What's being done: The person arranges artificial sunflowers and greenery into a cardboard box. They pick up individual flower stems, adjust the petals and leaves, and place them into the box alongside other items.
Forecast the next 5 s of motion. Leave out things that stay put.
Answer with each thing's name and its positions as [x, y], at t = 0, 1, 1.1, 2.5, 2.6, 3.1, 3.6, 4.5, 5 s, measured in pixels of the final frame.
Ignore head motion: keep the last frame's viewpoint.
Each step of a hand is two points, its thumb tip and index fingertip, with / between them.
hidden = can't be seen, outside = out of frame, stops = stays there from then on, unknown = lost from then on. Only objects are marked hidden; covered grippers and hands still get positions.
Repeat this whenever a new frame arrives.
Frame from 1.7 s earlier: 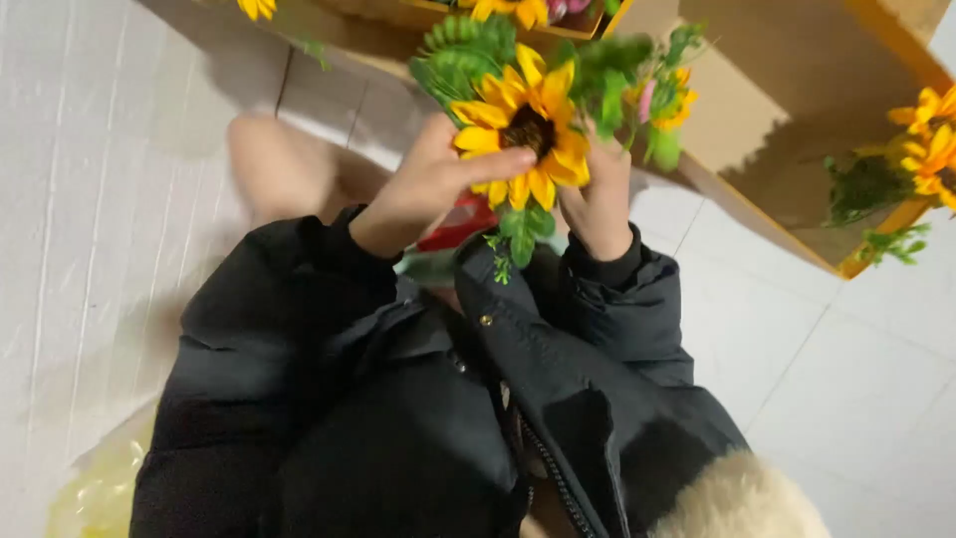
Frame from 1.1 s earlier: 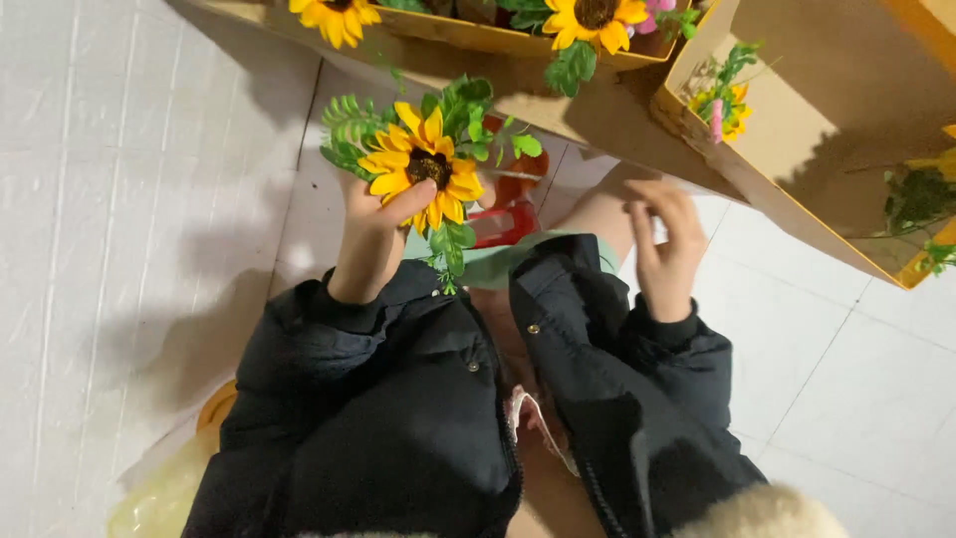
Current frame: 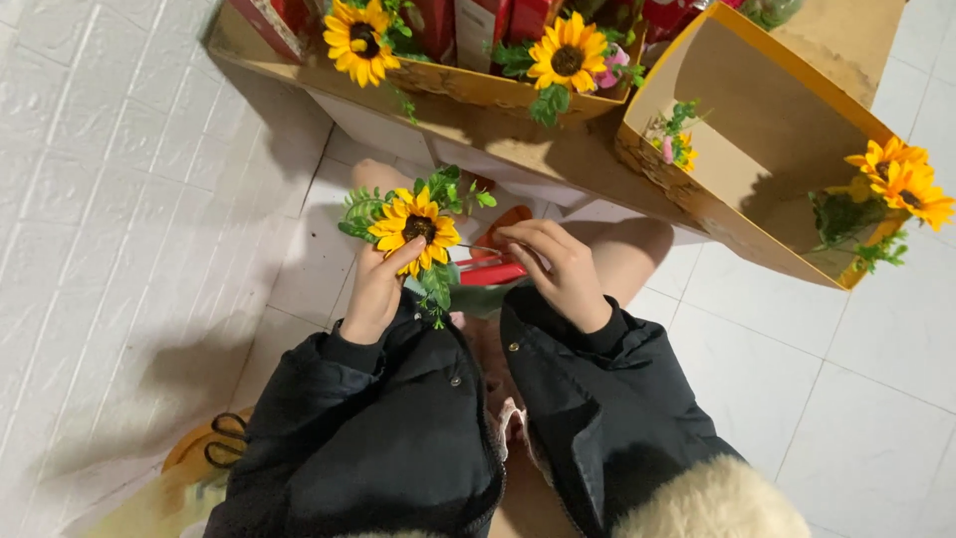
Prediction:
artificial sunflower with greenery bunch: [420, 230] [471, 235] [475, 236] [490, 247] [492, 246] [497, 230] [638, 150] hidden hidden
left hand: [423, 245]/[404, 214] [473, 250]/[464, 222] [475, 251]/[467, 223] [489, 260]/[487, 238] [490, 259]/[489, 237] [496, 244]/[495, 227] [614, 166]/[618, 117] unknown
right hand: [510, 244]/[498, 231] [524, 250]/[514, 237] [526, 251]/[516, 238] [538, 259]/[526, 247] [539, 259]/[529, 245] [545, 248]/[535, 234] [618, 172]/[609, 148] outside outside

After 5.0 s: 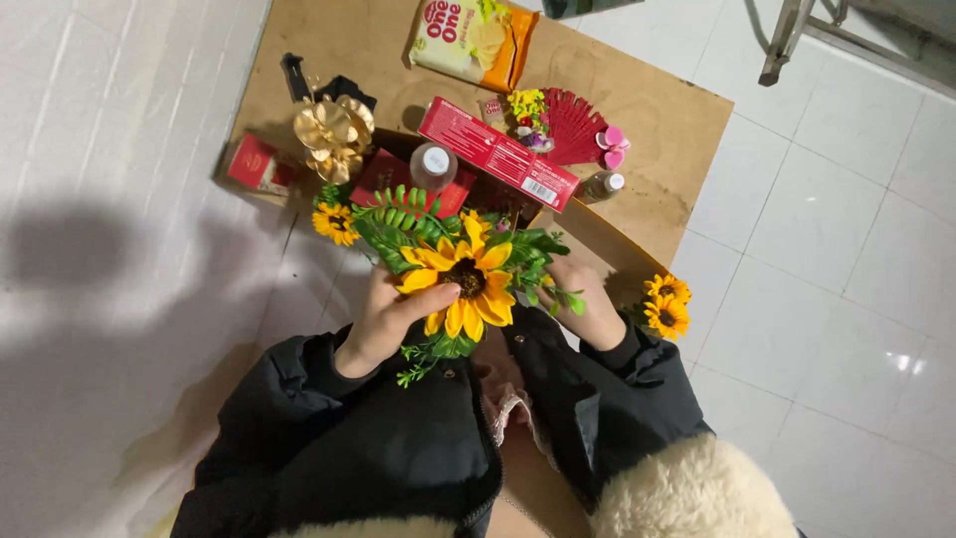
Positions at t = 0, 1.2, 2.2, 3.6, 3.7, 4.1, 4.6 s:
artificial sunflower with greenery bunch: [466, 278] [426, 289] [603, 283] [554, 321] stops
left hand: [451, 298]/[455, 270] [414, 297]/[424, 285] [596, 295]/[573, 261] [568, 328]/[551, 314] [569, 330]/[551, 322] [552, 336]/[540, 329] [557, 342]/[541, 323]
right hand: [535, 287]/[536, 266] [503, 310]/[513, 298] [635, 311]/[634, 270] [569, 317]/[578, 319] [569, 316]/[578, 318] [564, 303]/[566, 311] [567, 298]/[559, 297]

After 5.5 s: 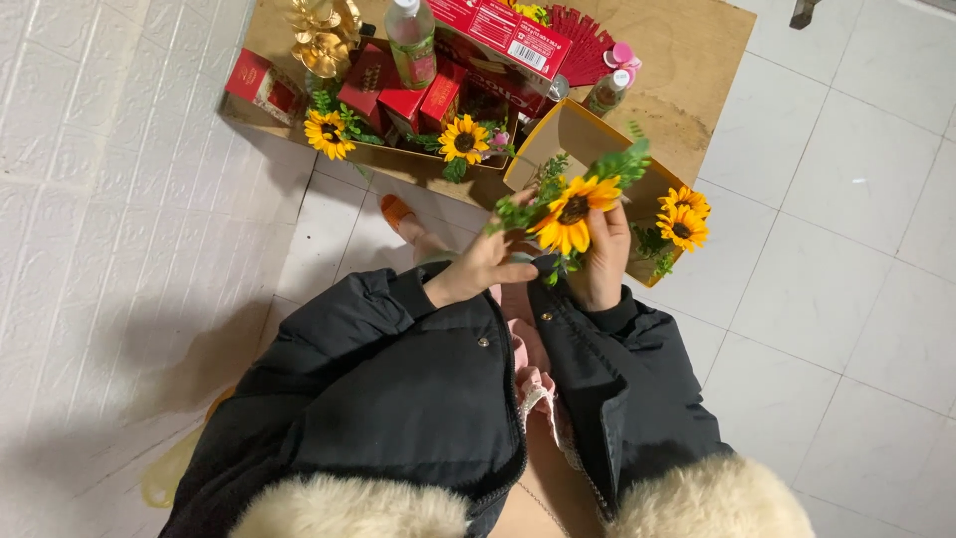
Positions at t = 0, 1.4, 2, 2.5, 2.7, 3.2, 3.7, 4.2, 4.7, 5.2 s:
artificial sunflower with greenery bunch: [574, 211] [518, 227] [505, 225] [504, 229] [500, 228] [498, 226] [498, 222] [491, 212] [512, 235] [519, 238]
left hand: [540, 274]/[533, 187] [504, 244]/[506, 221] [500, 238]/[500, 214] [496, 239]/[502, 218] [491, 238]/[498, 222] [489, 236]/[497, 220] [489, 231]/[493, 218] [487, 227]/[486, 208] [504, 244]/[510, 221] [515, 247]/[518, 216]
right hand: [598, 209]/[595, 194] [560, 216]/[563, 206] [542, 221]/[554, 209] [550, 224]/[565, 208] [561, 216]/[574, 202] [572, 210]/[587, 198] [599, 206]/[616, 196] [608, 206]/[620, 199] [552, 224]/[540, 204] [536, 222]/[521, 200]

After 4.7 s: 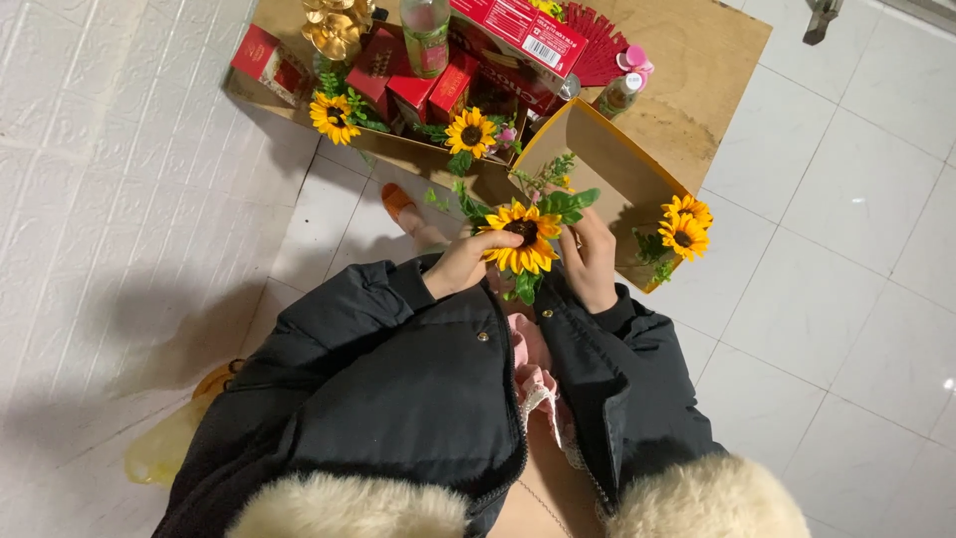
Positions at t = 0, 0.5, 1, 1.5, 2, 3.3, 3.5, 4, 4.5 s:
artificial sunflower with greenery bunch: [521, 233] [530, 236] [534, 241] [534, 240] [533, 239] [494, 179] stops
left hand: [512, 242]/[518, 218] [525, 245]/[529, 214] [531, 246]/[539, 216] [527, 252]/[519, 221] [531, 245]/[530, 213] [494, 180]/[471, 166] [462, 209]/[498, 192] [469, 199]/[495, 203] [454, 207]/[500, 200]
right hand: [564, 223]/[554, 202] [549, 221]/[535, 197] [543, 225]/[534, 191] [546, 226]/[537, 190] [542, 221]/[542, 200] [538, 214]/[546, 194] [545, 210]/[545, 201] [532, 209]/[528, 206] [544, 211]/[550, 203]

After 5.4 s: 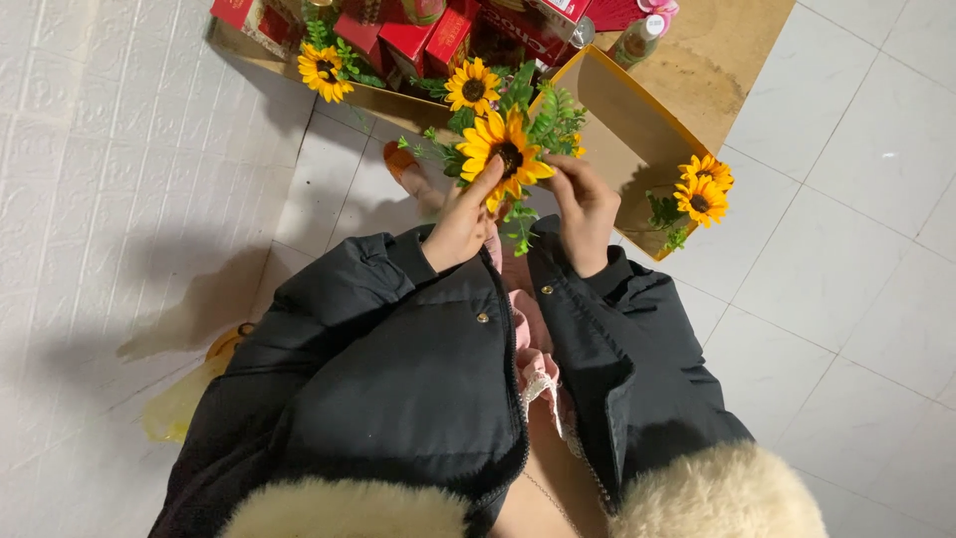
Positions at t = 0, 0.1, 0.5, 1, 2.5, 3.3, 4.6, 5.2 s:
artificial sunflower with greenery bunch: [506, 157] [510, 163] [518, 170] [520, 172] [478, 148] [489, 174] [449, 174] [446, 175]
left hand: [496, 169]/[504, 160] [502, 172]/[505, 157] [515, 186]/[503, 157] [514, 189]/[500, 163] [481, 178]/[469, 149] [468, 176]/[459, 148] [448, 175]/[418, 162] [435, 187]/[415, 172]
right hand: [553, 172]/[545, 161] [557, 168]/[555, 160] [551, 172]/[554, 164] [542, 177]/[548, 164] [503, 188]/[494, 171] [480, 187]/[491, 151] [441, 191]/[440, 160] [440, 191]/[437, 162]

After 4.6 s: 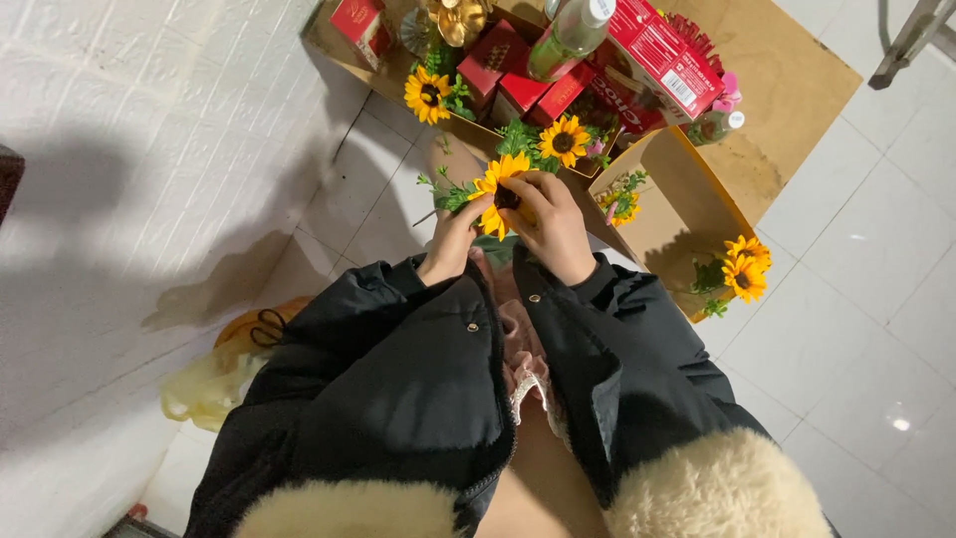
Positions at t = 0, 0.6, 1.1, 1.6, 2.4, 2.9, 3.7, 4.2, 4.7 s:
artificial sunflower with greenery bunch: [506, 194] [503, 195] [507, 193] [513, 179] [505, 179] [540, 191] [542, 196] [537, 197] [548, 201]
left hand: [505, 195]/[473, 177] [490, 204]/[468, 186] [504, 197]/[483, 182] [512, 199]/[499, 176] [493, 179]/[501, 173] [527, 182]/[524, 194] [523, 197]/[519, 193] [518, 181]/[542, 191] [512, 163]/[530, 198]
right hand: [499, 210]/[505, 181] [499, 210]/[502, 182] [501, 210]/[505, 181] [517, 182]/[517, 151] [499, 187]/[497, 166] [558, 196]/[559, 179] [572, 191]/[566, 170] [537, 191]/[560, 145] [535, 197]/[556, 150]

